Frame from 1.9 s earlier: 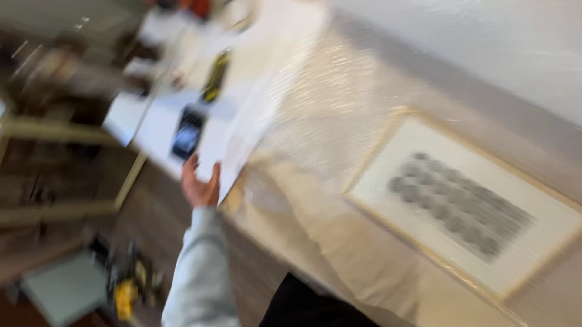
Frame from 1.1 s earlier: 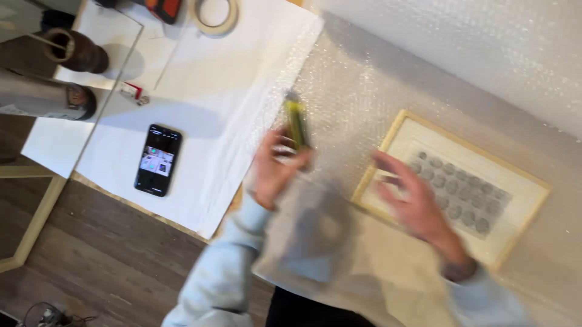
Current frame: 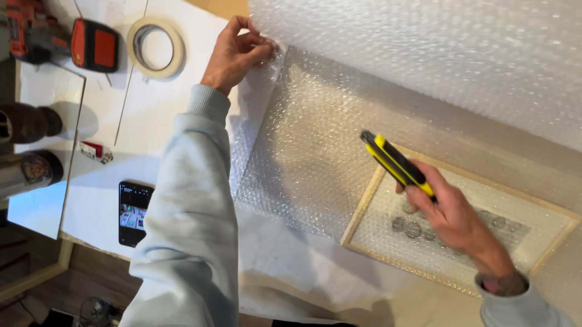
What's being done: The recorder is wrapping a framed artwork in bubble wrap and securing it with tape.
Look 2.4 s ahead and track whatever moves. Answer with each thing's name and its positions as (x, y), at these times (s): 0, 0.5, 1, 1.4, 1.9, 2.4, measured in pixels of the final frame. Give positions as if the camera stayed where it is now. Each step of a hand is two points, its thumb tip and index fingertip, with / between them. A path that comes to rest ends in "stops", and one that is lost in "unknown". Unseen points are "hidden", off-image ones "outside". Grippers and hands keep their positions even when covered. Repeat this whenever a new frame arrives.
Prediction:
yellow and black utility knife: (398, 167) (330, 139) (274, 129) (179, 92) (127, 89) (163, 84)
sheet of bubble wrap: (400, 182) (365, 179) (366, 180) (362, 178) (364, 180) (369, 185)
left hand: (268, 47)/(262, 36) (262, 55)/(263, 35) (264, 56)/(271, 35) (271, 56)/(277, 33) stops
right hand: (409, 197)/(404, 165) (392, 165)/(382, 145) (372, 134)/(384, 117) (339, 95)/(324, 66) (329, 80)/(305, 54) (338, 71)/(305, 50)

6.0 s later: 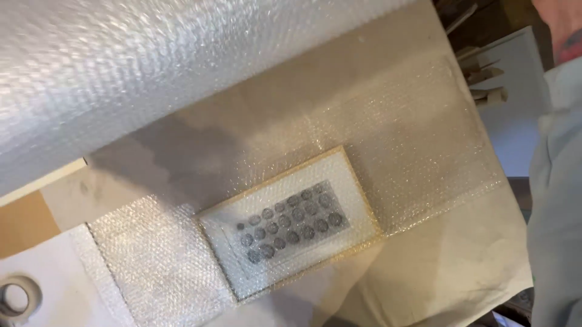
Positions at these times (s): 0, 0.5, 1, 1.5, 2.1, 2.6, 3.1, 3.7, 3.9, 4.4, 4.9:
sheet of bubble wrap: (296, 204) (296, 204) (296, 204) (296, 204) (296, 204) (296, 204) (296, 204) (296, 204) (266, 195) (268, 203) (315, 291)

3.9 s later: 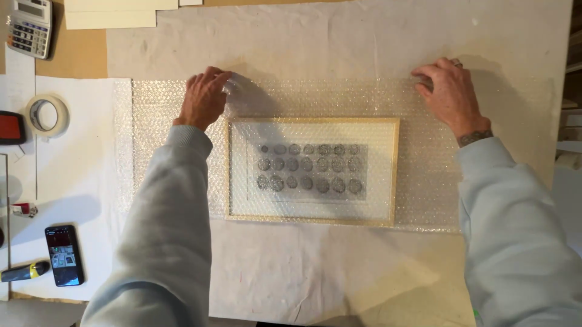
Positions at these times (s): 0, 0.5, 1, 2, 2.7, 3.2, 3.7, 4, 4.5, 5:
sheet of bubble wrap: (323, 153) (324, 158) (323, 262) (317, 262) (321, 231) (314, 233) (314, 233) (311, 231) (315, 225) (315, 225)
wood-framed artwork: (312, 171) (312, 171) (312, 171) (312, 171) (312, 171) (312, 171) (312, 171) (312, 171) (297, 182) (302, 169)
left hand: (221, 88)/(232, 71) (212, 85)/(212, 81) outside (187, 266)/(176, 239) (143, 155)/(136, 158) (243, 197)/(234, 184) (240, 141)/(245, 129) (244, 141)/(248, 134) (242, 203)/(234, 191) (250, 188)/(231, 171)
right hand: (418, 87)/(418, 73) (424, 95)/(429, 92) outside (412, 244)/(406, 227) unknown

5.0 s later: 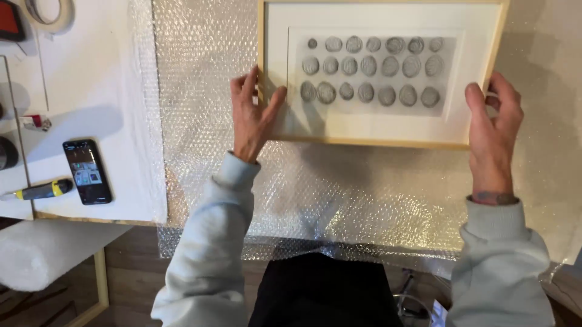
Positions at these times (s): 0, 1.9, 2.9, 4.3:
wood-framed artwork: (376, 71) (382, 153) (371, 184) (369, 184)
right hand: (468, 93)/(483, 77) (536, 38)/(554, 19) (450, 196)/(468, 176) (479, 81)/(478, 77)

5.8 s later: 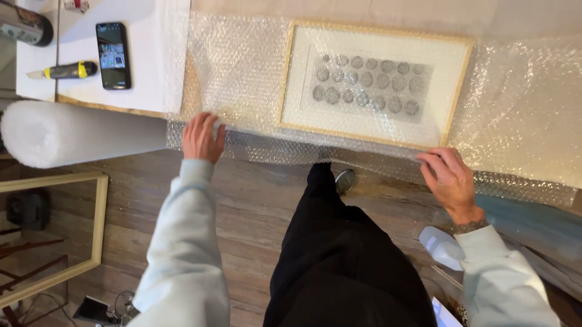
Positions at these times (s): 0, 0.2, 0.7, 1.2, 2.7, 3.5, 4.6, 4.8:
wood-framed artwork: (373, 84) (373, 84) (373, 84) (375, 91) (359, 103) (372, 99) stops
left hand: (223, 127)/(215, 119) (257, 149)/(254, 151) (272, 130)/(267, 121) (282, 117)/(280, 106) (245, 130)/(247, 128) (203, 137)/(215, 131) (310, 156)/(308, 154) (310, 153)/(307, 152)
right hand: (422, 163)/(420, 154) (429, 165)/(431, 169) (442, 159)/(453, 142) (436, 131)/(460, 120) (559, 166)/(581, 160) (460, 182)/(468, 169) (414, 175)/(422, 168) (414, 175)/(425, 166)

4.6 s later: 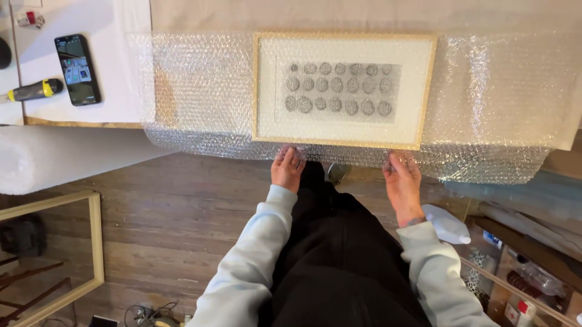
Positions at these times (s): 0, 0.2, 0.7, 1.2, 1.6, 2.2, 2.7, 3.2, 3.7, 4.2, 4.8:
sheet of bubble wrap: (350, 102) (349, 103) (341, 98) (341, 105) (343, 102) (343, 98) (343, 98) (348, 97) (348, 96) (332, 97) (335, 97)
left hand: (290, 150)/(288, 149) (290, 148)/(287, 147) (281, 143)/(277, 144) (218, 151)/(219, 135) (222, 134)/(222, 136) (292, 150)/(291, 141) (296, 139)/(287, 141) (293, 139)/(288, 142) (293, 140)/(289, 143) (292, 148)/(288, 148) (295, 142)/(287, 145)
right hand: (394, 158)/(402, 149) (394, 157)/(404, 147) (400, 152)/(406, 149) (410, 148)/(414, 143) (406, 150)/(410, 148) (400, 148)/(405, 141) (428, 155)/(435, 147) (581, 150)/(548, 133) (456, 158)/(421, 159) (426, 146)/(431, 137) (419, 157)/(424, 154)

